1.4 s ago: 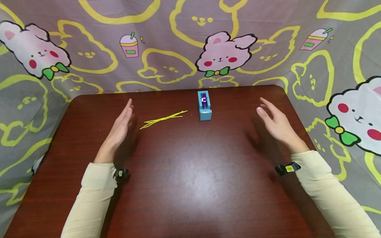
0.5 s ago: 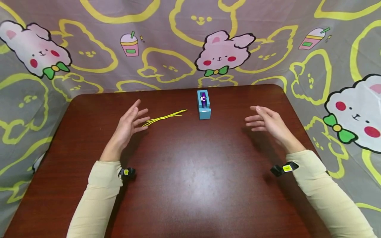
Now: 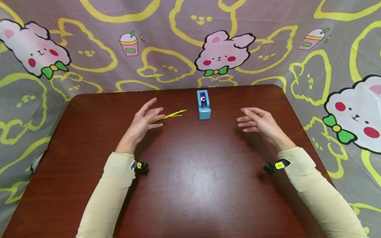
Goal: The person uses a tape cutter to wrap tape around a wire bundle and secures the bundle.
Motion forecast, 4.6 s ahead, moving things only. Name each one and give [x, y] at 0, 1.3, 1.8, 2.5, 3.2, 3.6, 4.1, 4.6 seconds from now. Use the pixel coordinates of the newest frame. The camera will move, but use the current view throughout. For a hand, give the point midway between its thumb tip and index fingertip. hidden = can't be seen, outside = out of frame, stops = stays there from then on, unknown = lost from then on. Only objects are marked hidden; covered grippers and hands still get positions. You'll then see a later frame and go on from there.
left hand: [157, 103] [194, 100] [199, 100] stops
right hand: [243, 111] [219, 109] [211, 108] [205, 108] stops

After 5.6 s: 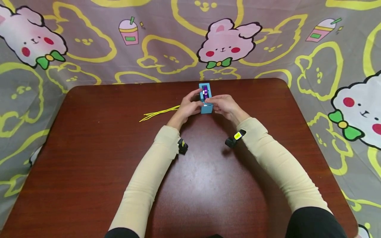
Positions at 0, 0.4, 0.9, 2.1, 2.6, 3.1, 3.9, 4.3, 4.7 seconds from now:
translucent purple tape strip: [206, 99] [206, 100] [206, 100] [206, 103] [207, 103] [207, 104] stops
right hand: [206, 100] [206, 102] [206, 102] [206, 106] [207, 108] [207, 109] [208, 111] stops

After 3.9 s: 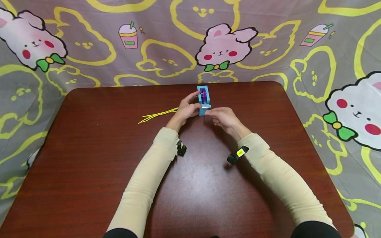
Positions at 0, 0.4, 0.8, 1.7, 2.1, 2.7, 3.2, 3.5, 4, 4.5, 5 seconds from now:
translucent purple tape strip: [205, 107] [206, 108] [205, 108] [206, 110] [206, 111] [207, 111] [207, 112] stops
right hand: [206, 113] [206, 114] [206, 115] [207, 119] [208, 120] [209, 122] [209, 123] [210, 124] [210, 125] stops

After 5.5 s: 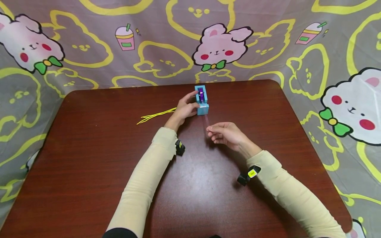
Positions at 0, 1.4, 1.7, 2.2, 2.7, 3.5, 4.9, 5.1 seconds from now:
translucent purple tape strip: [205, 115] [205, 117] [206, 118] [205, 119] [206, 121] [206, 123] stops
right hand: [207, 129] [207, 133] [207, 134] [208, 137] [209, 140] [209, 144] [212, 150] [212, 151]

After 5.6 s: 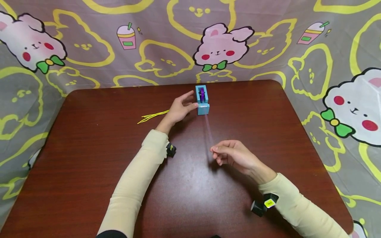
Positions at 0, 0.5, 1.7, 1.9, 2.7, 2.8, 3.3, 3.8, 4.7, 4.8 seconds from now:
left hand: [195, 97] [168, 101] [158, 113] stops

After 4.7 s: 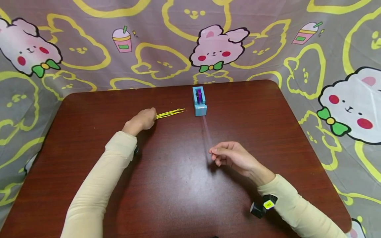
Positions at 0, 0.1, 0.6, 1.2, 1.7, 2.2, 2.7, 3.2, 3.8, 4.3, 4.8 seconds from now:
yellow wire bundle: [161, 116] [160, 116] [159, 115] [159, 116] [164, 121] [177, 127] [191, 132] [202, 136] [209, 141] stops
left hand: [153, 119] [154, 118] [153, 117] [153, 119] [158, 124] [171, 130] [184, 135] [195, 140] [201, 146] stops

